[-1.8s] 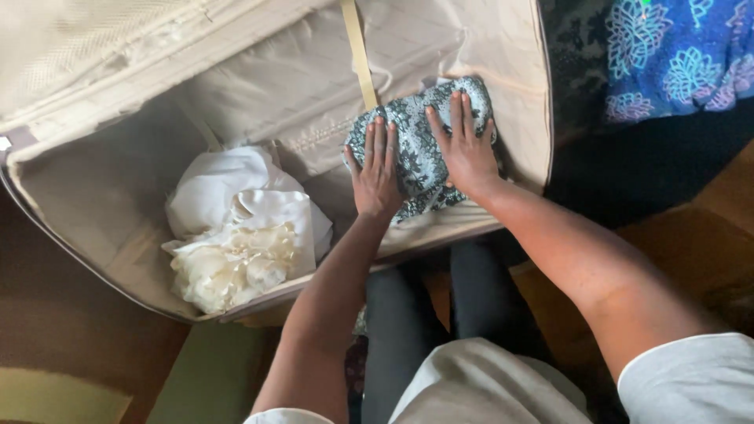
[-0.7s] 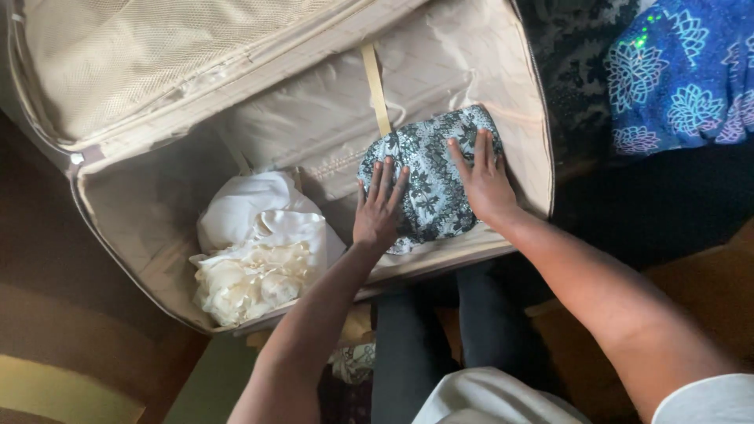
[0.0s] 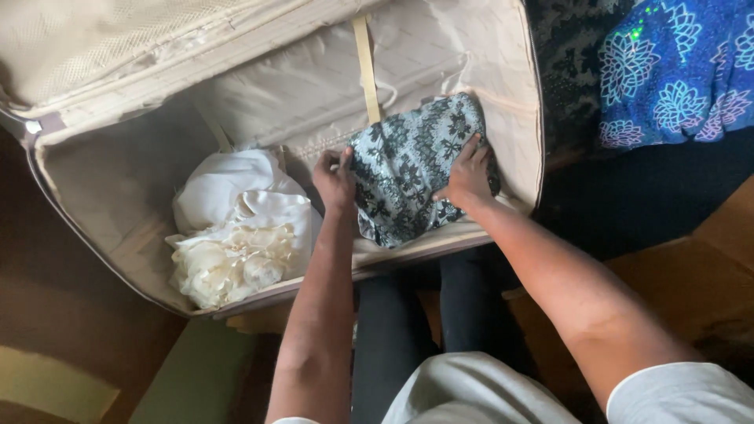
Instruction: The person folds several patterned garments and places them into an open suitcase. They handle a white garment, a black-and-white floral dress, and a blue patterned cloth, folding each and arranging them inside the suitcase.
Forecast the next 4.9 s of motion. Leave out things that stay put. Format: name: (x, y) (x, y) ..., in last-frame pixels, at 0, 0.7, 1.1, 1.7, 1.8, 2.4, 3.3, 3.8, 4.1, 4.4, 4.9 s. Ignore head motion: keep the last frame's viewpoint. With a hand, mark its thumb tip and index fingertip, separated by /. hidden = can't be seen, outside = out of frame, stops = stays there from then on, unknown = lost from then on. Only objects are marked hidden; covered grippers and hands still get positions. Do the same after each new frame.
folded black-and-white floral garment: (418, 167) (416, 163) (414, 164) (431, 126) stops
black-and-white floral dress with pale lining: (565, 68) (565, 68) (565, 68) (565, 68) (565, 68) outside outside outside hidden hidden hidden
left hand: (348, 149)/(346, 159) (410, 208)/(380, 145) (405, 211)/(374, 153) (539, 117)/(540, 107) (617, 76)/(631, 62) (582, 3)/outside outside outside outside unknown
right hand: (428, 196)/(479, 137) (427, 195)/(480, 137) (442, 197)/(478, 140) (550, 137)/(561, 121) (595, 120)/(604, 107) (680, 63)/(670, 58) outside outside unknown

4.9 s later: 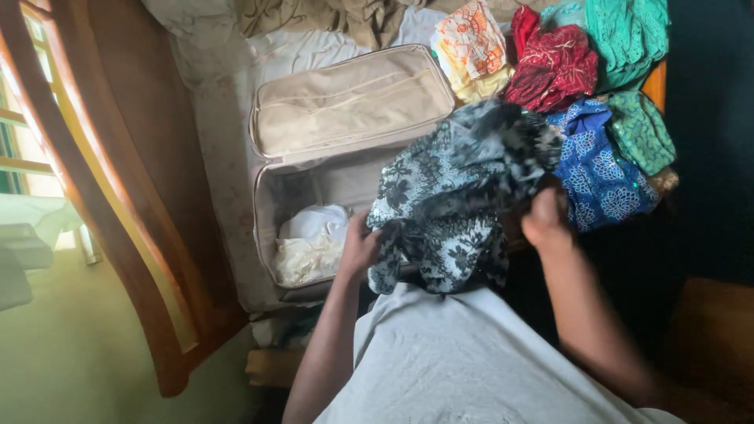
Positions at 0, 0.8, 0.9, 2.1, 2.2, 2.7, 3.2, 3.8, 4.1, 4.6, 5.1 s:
black-and-white floral dress with pale lining: (459, 194) (433, 178) (421, 179) (497, 192) (493, 185) (475, 188) (442, 212) (415, 206) (404, 217) (416, 185) (415, 194)
left hand: (394, 224)/(392, 210) (390, 158)/(405, 147) (393, 154)/(409, 141) (455, 205)/(435, 158) (469, 201)/(446, 162) (396, 186)/(403, 165) (372, 224)/(375, 203) (344, 201)/(332, 192) (384, 199)/(379, 191) (330, 203)/(329, 182) (361, 215)/(334, 177)
right hand: (522, 182)/(518, 162) (466, 225)/(477, 177) (449, 221)/(459, 183) (542, 142)/(543, 158) (537, 145)/(538, 149) (537, 176)/(536, 161) (491, 198)/(516, 170) (478, 181)/(498, 179) (447, 177)/(462, 166) (494, 158)/(490, 148) (510, 138)/(507, 127)

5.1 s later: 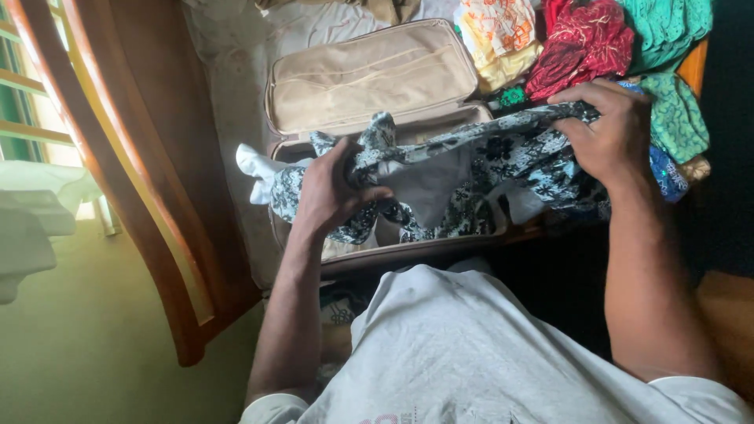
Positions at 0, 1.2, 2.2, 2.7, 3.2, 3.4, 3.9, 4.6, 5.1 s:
black-and-white floral dress with pale lining: (442, 171) (384, 176) (378, 157) (393, 158) (387, 128) (390, 134) (397, 153) (389, 149) (393, 173)
left hand: (387, 190)/(361, 147) (283, 146)/(279, 137) (291, 196)/(297, 178) (299, 135)/(297, 134) (300, 113)/(299, 107) (314, 130)/(308, 124) (329, 190)/(317, 191) (292, 175)/(290, 177) (349, 204)/(353, 190)
right hand: (558, 119)/(557, 106) (475, 115)/(477, 95) (516, 144)/(510, 139) (459, 99)/(462, 91) (440, 83)/(449, 71) (440, 99)/(451, 83) (426, 188)/(425, 170) (448, 152)/(447, 150) (449, 195)/(457, 188)

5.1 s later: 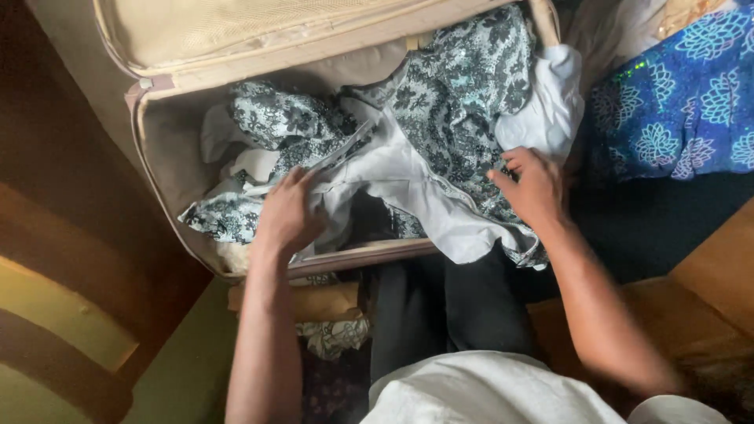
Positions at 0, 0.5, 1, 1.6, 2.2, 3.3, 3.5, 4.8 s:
black-and-white floral dress with pale lining: (395, 147) (414, 141) (418, 143) (376, 147) (372, 161) (339, 151) (335, 149) (337, 142)
left hand: (324, 214)/(328, 183) (549, 125)/(566, 69) (484, 76)/(488, 68) (337, 128)/(324, 117) (422, 181)/(402, 167) (336, 237)/(339, 228) (324, 243)/(334, 240) (255, 145)/(243, 132)
right hand: (486, 183)/(498, 167) (502, 224)/(536, 194) (525, 219)/(541, 191) (422, 260)/(415, 217) (469, 209)/(454, 181) (310, 172)/(315, 152) (332, 179)/(334, 140) (349, 205)/(334, 197)

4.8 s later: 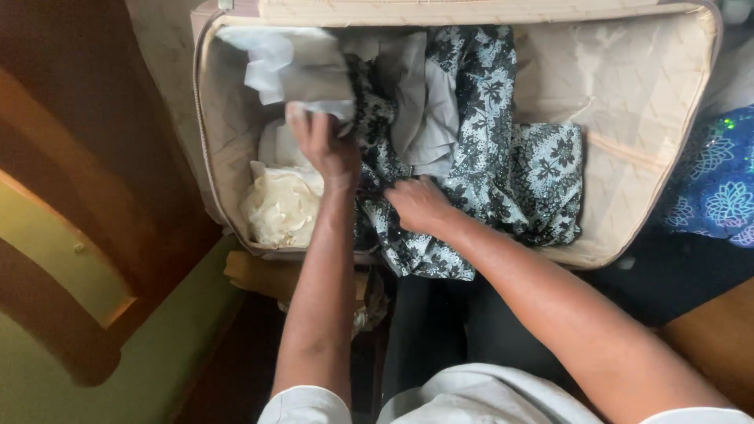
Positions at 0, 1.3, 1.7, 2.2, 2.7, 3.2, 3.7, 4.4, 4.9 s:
black-and-white floral dress with pale lining: (424, 141) (437, 153) (438, 158) (441, 163) (438, 159) (439, 163) (439, 158) (453, 108) (425, 123)
left hand: (339, 121)/(334, 104) (378, 271)/(377, 206) (345, 220)/(350, 198) (371, 257)/(378, 253) (378, 235)/(348, 235) (359, 212)/(356, 211) (356, 216)/(380, 178) (355, 115)/(345, 109) (342, 125)/(344, 117)
right hand: (409, 209)/(393, 196) (491, 250)/(513, 203) (517, 218)/(528, 191) (531, 230)/(545, 183) (548, 198)/(534, 202) (505, 215)/(517, 220) (487, 213)/(511, 145) (544, 124)/(560, 99) (476, 147)/(465, 121)

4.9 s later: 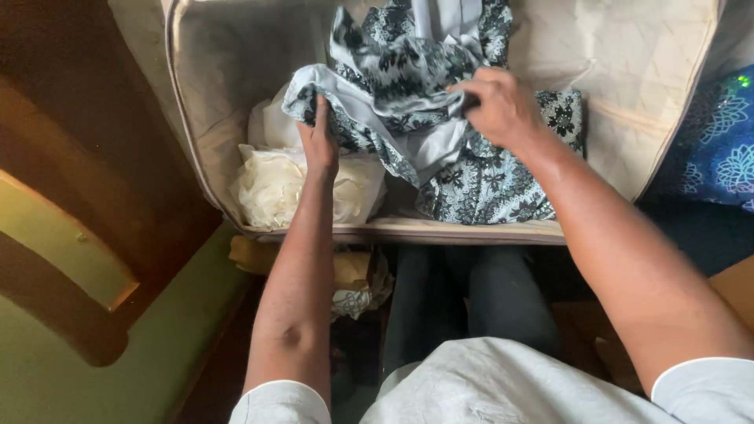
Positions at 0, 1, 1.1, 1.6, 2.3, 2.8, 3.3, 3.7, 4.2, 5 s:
black-and-white floral dress with pale lining: (406, 88) (425, 108) (431, 102) (437, 63) (426, 77) (415, 67) (497, 173) (490, 168) (496, 211) (464, 188)
left hand: (321, 97)/(324, 90) (388, 170)/(412, 133) (401, 153)/(408, 133) (398, 34)/(381, 26) (391, 65)/(373, 54) (348, 113)/(353, 80) (411, 206)/(429, 184) (401, 209)/(412, 171) (401, 185)/(391, 159) (420, 168)/(403, 163)
right hand: (462, 109)/(449, 82) (487, 147)/(467, 122) (483, 122)/(472, 96) (507, 55)/(528, 55) (449, 122)/(448, 79) (446, 94)/(427, 74) (531, 216)/(520, 179) (571, 215)/(561, 174) (605, 241)/(591, 200) (546, 185)/(554, 153)

